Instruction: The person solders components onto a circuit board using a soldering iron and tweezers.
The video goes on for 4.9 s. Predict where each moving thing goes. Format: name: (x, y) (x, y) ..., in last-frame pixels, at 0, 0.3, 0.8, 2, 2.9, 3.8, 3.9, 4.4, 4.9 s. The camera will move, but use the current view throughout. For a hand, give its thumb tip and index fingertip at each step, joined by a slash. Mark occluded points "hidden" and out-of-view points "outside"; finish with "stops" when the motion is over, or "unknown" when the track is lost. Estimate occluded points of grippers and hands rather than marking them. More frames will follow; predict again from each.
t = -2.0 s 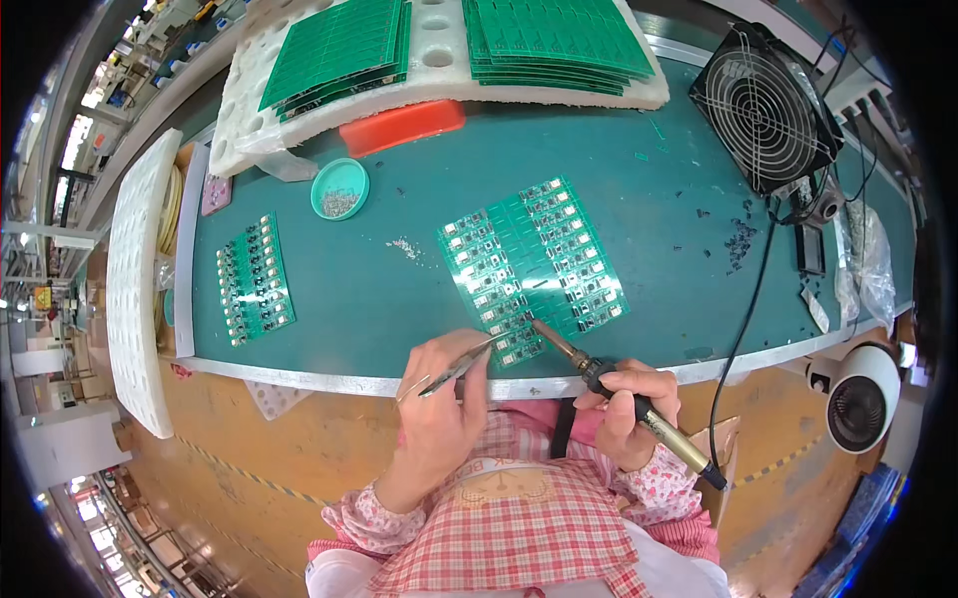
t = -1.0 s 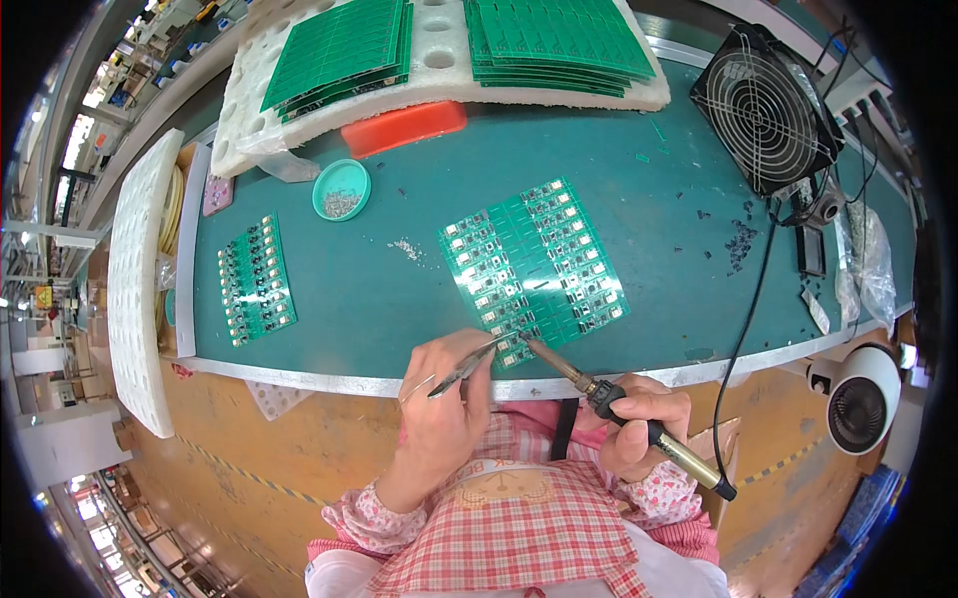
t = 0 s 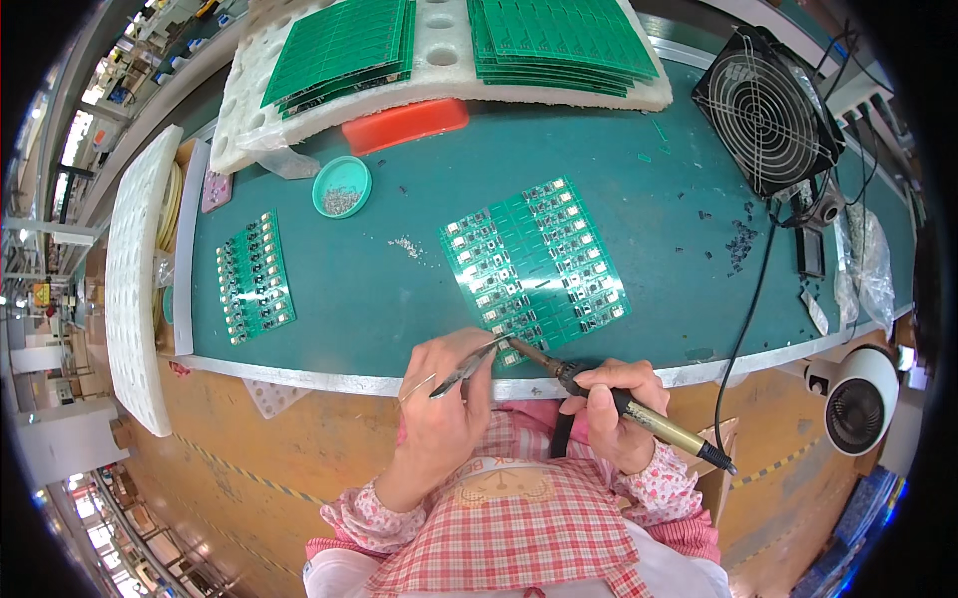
soldering iron: (584, 378) (580, 378) (581, 375) (581, 312) (595, 314) (596, 316) (596, 316) (606, 329) (604, 345)
metal tweezers: (465, 368) (465, 368) (465, 365) (455, 367) (376, 283) (379, 288) (378, 288) (382, 304) (452, 363)
thin solder wire: (416, 385) (416, 384) (416, 383) (409, 385) (343, 320) (345, 323) (344, 322) (351, 329) (407, 378)
right hand: (587, 387)/(585, 378) (581, 387)/(583, 377) (581, 385)/(581, 375) (552, 358)/(558, 315) (564, 352)/(578, 322) unknown

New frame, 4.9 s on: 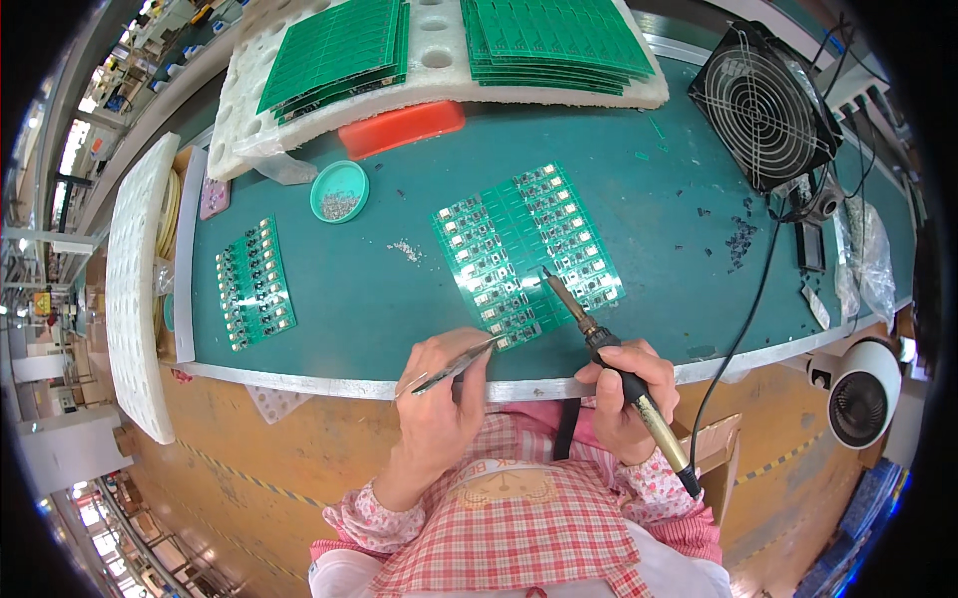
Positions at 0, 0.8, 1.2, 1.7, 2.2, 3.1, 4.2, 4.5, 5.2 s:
soldering iron: (605, 345) (609, 380) (603, 394) (590, 386) (578, 372) (576, 386) (609, 360) stops
metal tweezers: (454, 366) (460, 367) (462, 366) (464, 366) (464, 369) (467, 366) (386, 288) (383, 288) (391, 311)
thin solder wire: (409, 383) (414, 384) (414, 385) (416, 385) (416, 384) (418, 384) (351, 322) (350, 323) (357, 341)
left hand: (479, 354)/(480, 339) (481, 354)/(482, 336) (482, 354)/(482, 336) (482, 356)/(482, 336) (481, 356)/(482, 336) (483, 351)/(484, 337) (410, 285)/(406, 271) (410, 286)/(406, 271) (426, 307)/(420, 295)
right hand: (587, 370)/(604, 350) (606, 404)/(615, 382) (607, 426)/(613, 397) (591, 402)/(597, 386) (576, 386)/(580, 372) (569, 399)/(577, 385) (607, 384)/(615, 362) stops

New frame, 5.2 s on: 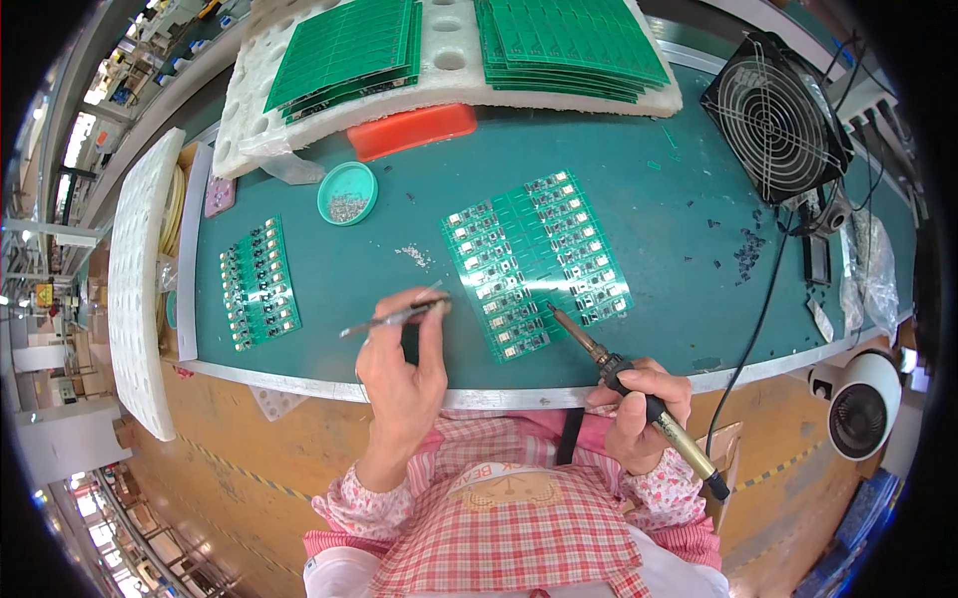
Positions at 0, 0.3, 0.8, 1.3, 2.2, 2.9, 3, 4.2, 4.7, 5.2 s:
soldering iron: (617, 372) (619, 370) (618, 370) (620, 371) (610, 418) (605, 417) (604, 416) (613, 412) (651, 304) (699, 283)
metal tweezers: (398, 315) (453, 375) (468, 388) (472, 389) hidden (474, 388) (474, 388) (476, 388) (433, 371) (449, 358)
thin solder wire: (364, 345) (409, 393) (423, 404) (426, 405) hidden (429, 402) (428, 402) (429, 403) hidden hidden
left hand: (434, 312)/(428, 301) (479, 363)/(481, 348) (491, 377)/(493, 362) (490, 373)/(497, 361) unknown
right hand: (616, 398)/(625, 374) (619, 393)/(627, 373) (615, 390)/(622, 370) (617, 394)/(623, 373) (616, 445)/(620, 419) (611, 443)/(615, 420) (610, 442)/(616, 420) (602, 430)/(612, 415) (613, 347)/(629, 305) (643, 324)/(701, 269)

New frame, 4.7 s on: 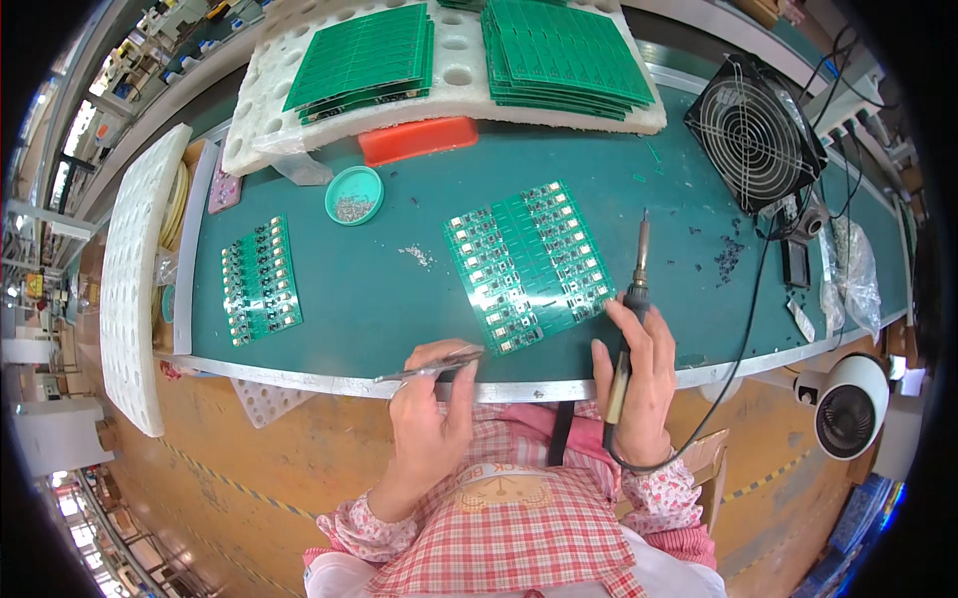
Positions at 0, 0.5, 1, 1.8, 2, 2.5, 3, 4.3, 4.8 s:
soldering iron: (636, 303) (680, 282) (817, 247) (572, 298) (598, 348) (570, 282) (596, 309) stops
metal tweezers: (431, 366) (446, 354) (384, 368) (386, 375) (401, 359) (412, 333) (402, 292) hidden (411, 299)
large green circuit board panel: (530, 266) (545, 263) (623, 267) (533, 356) (550, 351) (532, 311) (540, 307) stops
thin solder wire: hidden hidden hidden hidden hidden (366, 357) (363, 327) hidden (372, 326)
left hand: (462, 369)/(460, 351) (479, 366)/(473, 347) (413, 369)/(411, 352) (419, 376)/(412, 359) (431, 361)/(424, 340) (432, 338)/(428, 329) (432, 298)/(424, 292) unknown
right hand: (601, 346)/(616, 304) (629, 320)/(682, 270) (750, 285)/(806, 248) (553, 358)/(546, 329) (575, 395)/(576, 364) (585, 338)/(554, 303) (595, 356)/(572, 318) stops

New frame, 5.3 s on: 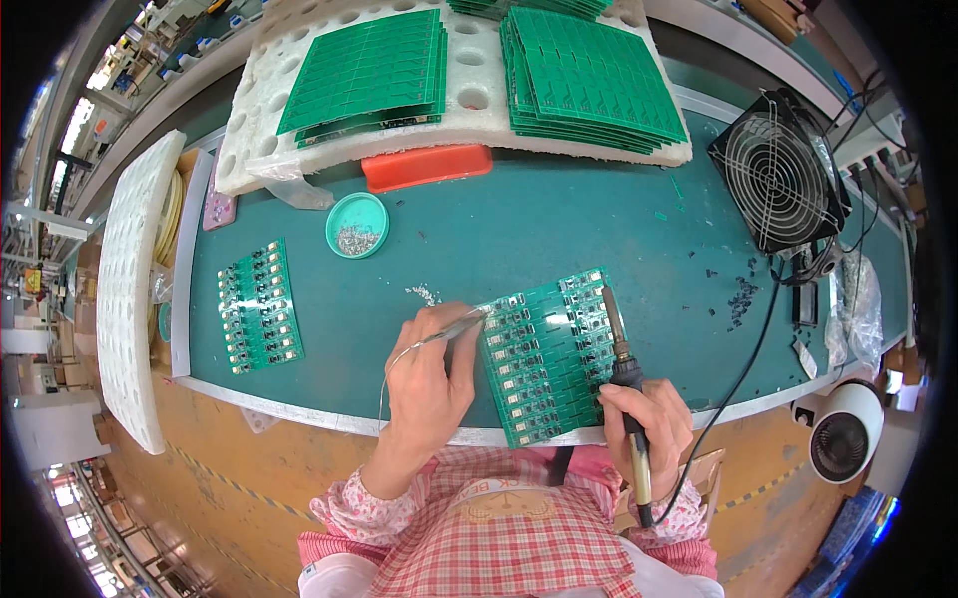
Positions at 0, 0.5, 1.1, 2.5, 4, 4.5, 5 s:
soldering iron: (627, 375) (614, 375) (580, 378) (570, 357) (578, 376) (555, 361) (553, 363)
right hand: (603, 398)/(606, 384) (598, 399)/(608, 381) (578, 406)/(591, 377) (567, 366)/(577, 354) (551, 398)/(580, 380) (550, 375)/(563, 359) (546, 380)/(557, 363)

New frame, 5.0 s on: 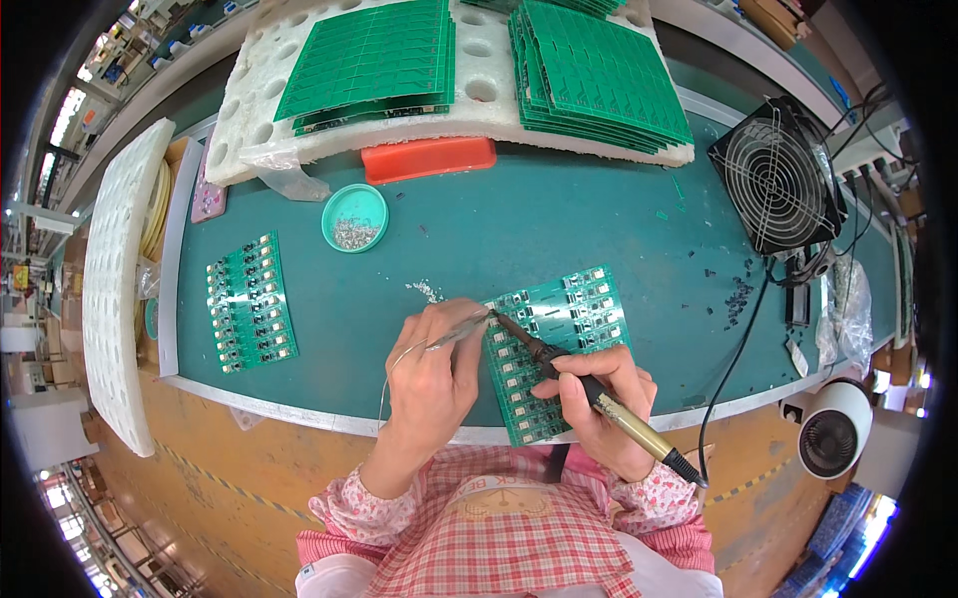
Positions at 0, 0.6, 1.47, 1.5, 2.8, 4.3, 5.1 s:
soldering iron: (557, 362) (597, 360) (533, 378) (534, 377) (637, 357) (644, 366) (625, 367)
metal tweezers: (458, 330) (457, 327) (492, 438) (493, 437) (385, 332) (435, 345) hidden
thin solder wire: (398, 360) (396, 360) (406, 427) (408, 427) (341, 365) (379, 372) hidden
left hand: (474, 326)/(473, 318) (471, 325)/(473, 316) (472, 437)/(494, 420) (472, 437)/(493, 419) (416, 333)/(413, 320) (455, 340)/(460, 332) unknown
right hand: (549, 378)/(561, 362) (598, 375)/(603, 364) (542, 430)/(517, 412) (544, 429)/(520, 412) (608, 381)/(613, 376) (608, 393)/(625, 384) (602, 394)/(613, 382)

